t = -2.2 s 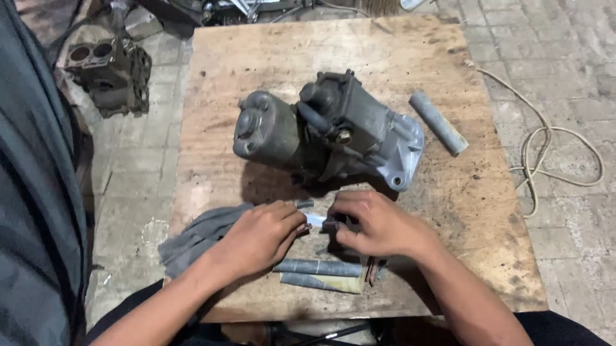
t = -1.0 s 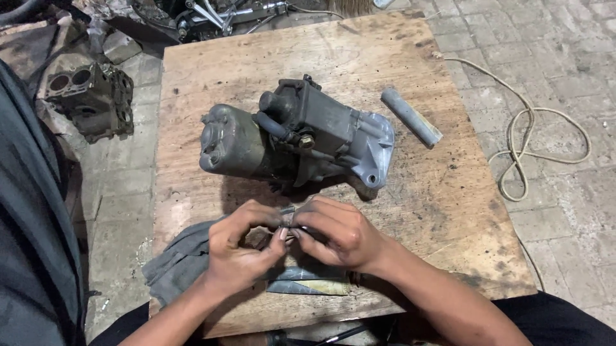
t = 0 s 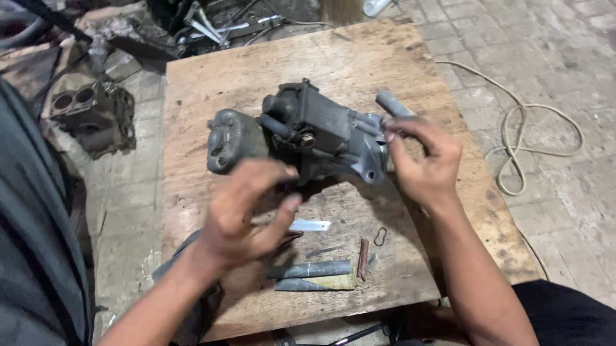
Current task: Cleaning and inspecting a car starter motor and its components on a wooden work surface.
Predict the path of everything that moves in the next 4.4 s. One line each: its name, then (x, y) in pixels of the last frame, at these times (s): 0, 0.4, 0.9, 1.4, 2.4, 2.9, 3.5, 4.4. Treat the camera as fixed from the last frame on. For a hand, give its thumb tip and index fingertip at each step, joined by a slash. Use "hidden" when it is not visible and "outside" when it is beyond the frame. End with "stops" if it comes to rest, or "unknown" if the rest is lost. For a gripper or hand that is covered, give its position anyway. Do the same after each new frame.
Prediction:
small folded piece of dark sandpaper: (384, 136) (364, 137) (357, 138) (369, 138) (364, 133) (364, 134) (362, 135) (360, 130)
left hand: (298, 202)/(294, 178) (319, 157)/(282, 97) (304, 163)/(295, 88) (285, 175)/(267, 86) stops
right hand: (386, 134)/(382, 126) (367, 142)/(368, 134) (359, 147)/(357, 140) (373, 141)/(374, 138) (364, 136)/(368, 133) (365, 136)/(368, 134) (362, 136)/(364, 134) (360, 134)/(361, 129)

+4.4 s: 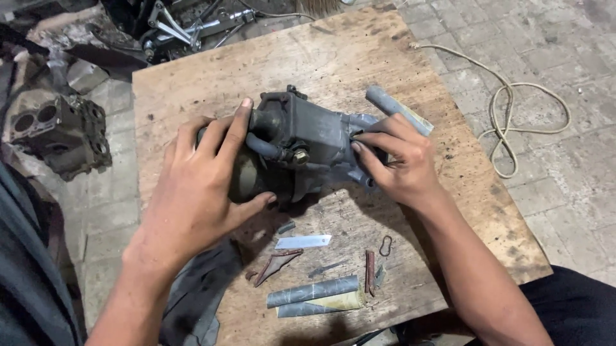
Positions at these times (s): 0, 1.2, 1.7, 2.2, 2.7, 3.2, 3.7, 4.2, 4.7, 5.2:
small folded piece of dark sandpaper: (353, 140) (393, 115) (374, 132) (356, 127) (373, 137) (366, 131) (364, 133) (368, 134) (371, 145) (376, 165)
right hand: (353, 144)/(354, 139) (394, 120)/(397, 119) (377, 137)/(372, 131) (369, 151)/(357, 132) (385, 144)/(372, 135) (380, 148)/(365, 132) (366, 145)/(366, 132) (370, 139)/(368, 130) (372, 150)/(371, 146) (379, 172)/(377, 168)

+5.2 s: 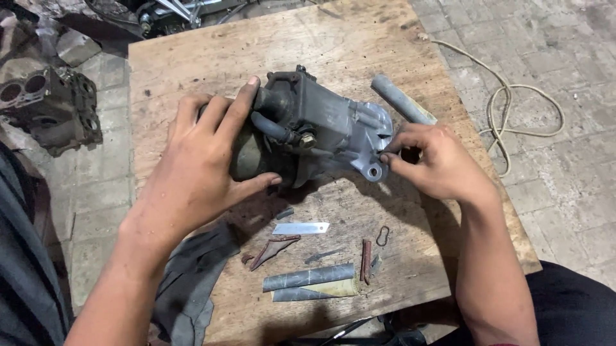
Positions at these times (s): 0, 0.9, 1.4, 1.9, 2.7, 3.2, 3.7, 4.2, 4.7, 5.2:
small folded piece of dark sandpaper: (382, 155) (384, 143) (384, 139) (382, 140) (383, 140) (385, 154) (383, 141) (387, 123) (380, 129) (387, 123)
right hand: (386, 162)/(383, 158) (384, 150)/(378, 148) (384, 147)/(394, 152) (386, 148)/(386, 139) (388, 146)/(386, 153) (388, 162)/(388, 166) (385, 149)/(385, 150) (385, 128)/(386, 121) (381, 133)/(382, 130) (389, 128)/(388, 126)

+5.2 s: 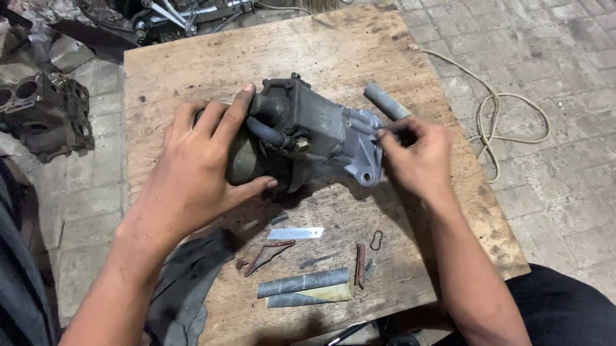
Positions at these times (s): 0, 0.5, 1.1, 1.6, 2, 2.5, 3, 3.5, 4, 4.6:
small folded piece of dark sandpaper: (380, 130) (386, 134) (389, 110) (402, 110) (421, 97) (418, 105) (390, 121) (381, 128) (392, 120) (384, 131)
right hand: (382, 135)/(380, 133) (390, 138)/(386, 136) (393, 115)/(394, 115) (406, 113)/(406, 115) (428, 100)/(432, 99) (422, 110)/(429, 105) (406, 120)/(390, 114) (397, 141)/(383, 124) (406, 128)/(395, 117) (391, 133)/(387, 128)

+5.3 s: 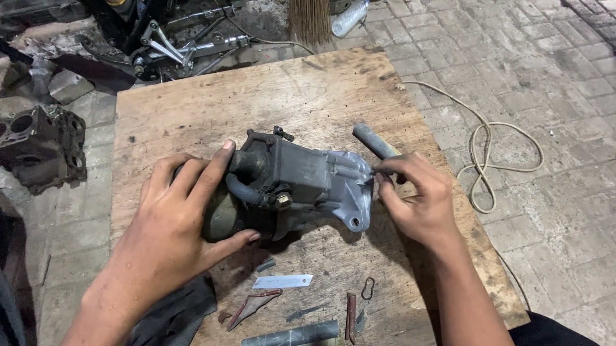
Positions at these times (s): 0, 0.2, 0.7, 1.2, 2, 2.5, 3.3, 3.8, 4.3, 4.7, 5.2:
small folded piece of dark sandpaper: (375, 172) (365, 179) (368, 177) (375, 168) (369, 174) (359, 179) (358, 179) (359, 184) (360, 183) (361, 180) (359, 185)
right hand: (384, 180)/(379, 166) (386, 186)/(362, 177) (371, 181)/(369, 171) (383, 177)/(383, 163) (371, 173)/(376, 170) (362, 183)/(362, 180) (359, 182)/(363, 179) (358, 198)/(362, 182) (360, 195)/(363, 183) (361, 183)/(364, 175) (361, 189)/(367, 183)

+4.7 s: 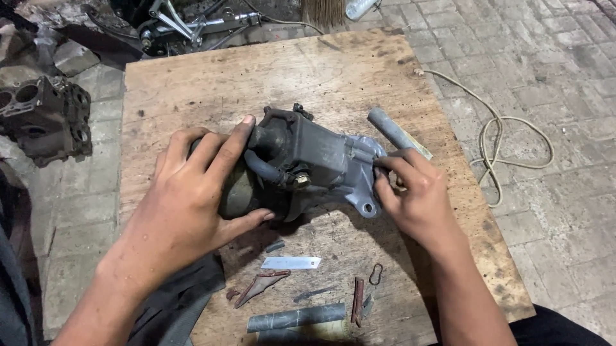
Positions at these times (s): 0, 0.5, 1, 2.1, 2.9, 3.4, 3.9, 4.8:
small folded piece of dark sandpaper: (376, 166) (374, 172) (380, 168) (379, 184) (379, 188) (372, 189) (358, 180) (355, 173)
right hand: (377, 169)/(379, 161) (376, 176)/(382, 169) (386, 169)/(386, 164) (382, 185)/(376, 188) (381, 194)/(373, 191) (370, 195)/(365, 186) (363, 185)/(364, 175) (359, 172)/(359, 167)

